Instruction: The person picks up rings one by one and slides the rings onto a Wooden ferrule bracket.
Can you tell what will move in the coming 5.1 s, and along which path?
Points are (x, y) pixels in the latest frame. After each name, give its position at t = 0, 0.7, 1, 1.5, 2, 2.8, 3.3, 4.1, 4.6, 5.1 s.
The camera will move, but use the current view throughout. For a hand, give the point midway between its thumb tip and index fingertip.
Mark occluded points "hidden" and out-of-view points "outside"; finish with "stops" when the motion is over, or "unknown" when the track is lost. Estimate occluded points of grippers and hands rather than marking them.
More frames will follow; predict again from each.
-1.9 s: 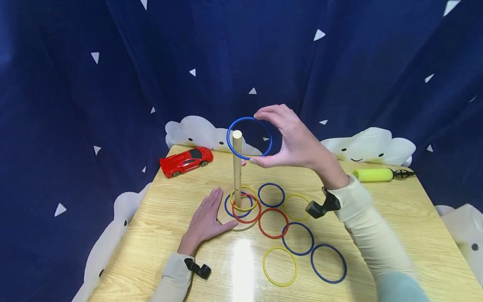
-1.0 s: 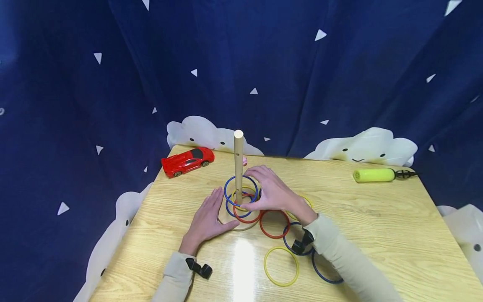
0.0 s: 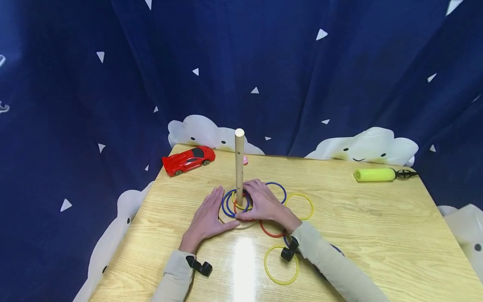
yellow plastic ring: (300, 206) (300, 206) (300, 206) (299, 207) (305, 204) (306, 204) (307, 204) (310, 202) (310, 190) (296, 167)
right hand: (240, 201) (282, 199) (298, 202) (301, 205) (308, 203) (311, 204) (311, 205) (314, 202) (314, 191) (302, 170)

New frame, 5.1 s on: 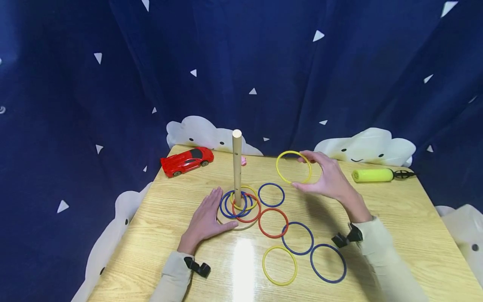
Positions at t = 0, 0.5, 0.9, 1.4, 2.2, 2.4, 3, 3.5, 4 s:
yellow plastic ring: (294, 168) (276, 140) (255, 134) (243, 150) (243, 189) (243, 195) stops
right hand: (300, 170) (283, 143) (262, 137) (250, 152) (247, 189) (247, 194) (249, 193) (271, 197) (300, 213)

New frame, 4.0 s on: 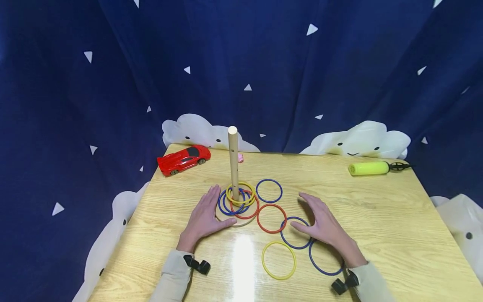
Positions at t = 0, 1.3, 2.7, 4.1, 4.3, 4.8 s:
blue plastic ring: (327, 256) (329, 253) (329, 243) (295, 179) (284, 162) (255, 133)
right hand: (297, 209) (328, 250) (330, 244) (298, 181) (288, 163) (259, 133)

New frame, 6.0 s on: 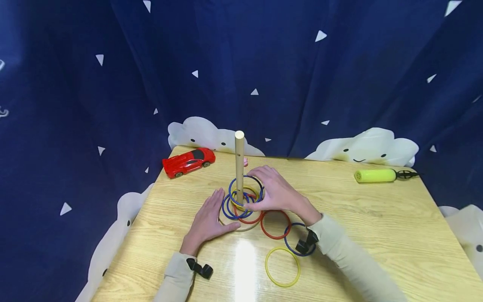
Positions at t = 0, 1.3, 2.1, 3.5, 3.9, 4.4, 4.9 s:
blue plastic ring: (246, 190) (249, 203) stops
blue plastic ring: (300, 239) (300, 239) (302, 238) (304, 237) (309, 234) (309, 226) (301, 199)
right hand: (248, 191) (294, 222) (302, 234) (306, 237) (311, 236) (312, 226) (305, 201)

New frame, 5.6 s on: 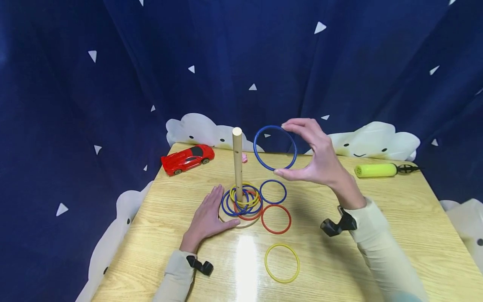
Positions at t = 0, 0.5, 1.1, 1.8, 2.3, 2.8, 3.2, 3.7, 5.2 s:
blue plastic ring: (275, 148) (252, 130) (243, 152) (242, 192) (238, 200) stops
right hand: (281, 149) (259, 132) (249, 153) (244, 192) (240, 200) (245, 202) (264, 219) (280, 245) (280, 263)

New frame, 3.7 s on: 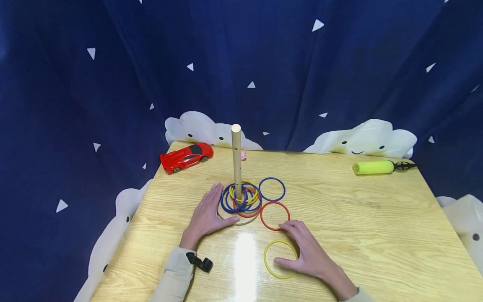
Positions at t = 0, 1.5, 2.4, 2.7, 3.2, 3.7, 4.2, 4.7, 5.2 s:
yellow plastic ring: (281, 259) (277, 259) (275, 242) (272, 217) (266, 172) (255, 140) (246, 141) (245, 167) (245, 185)
right hand: (279, 242) (279, 259) (277, 241) (274, 217) (270, 173) (259, 141) (250, 142) (248, 168) (248, 183)

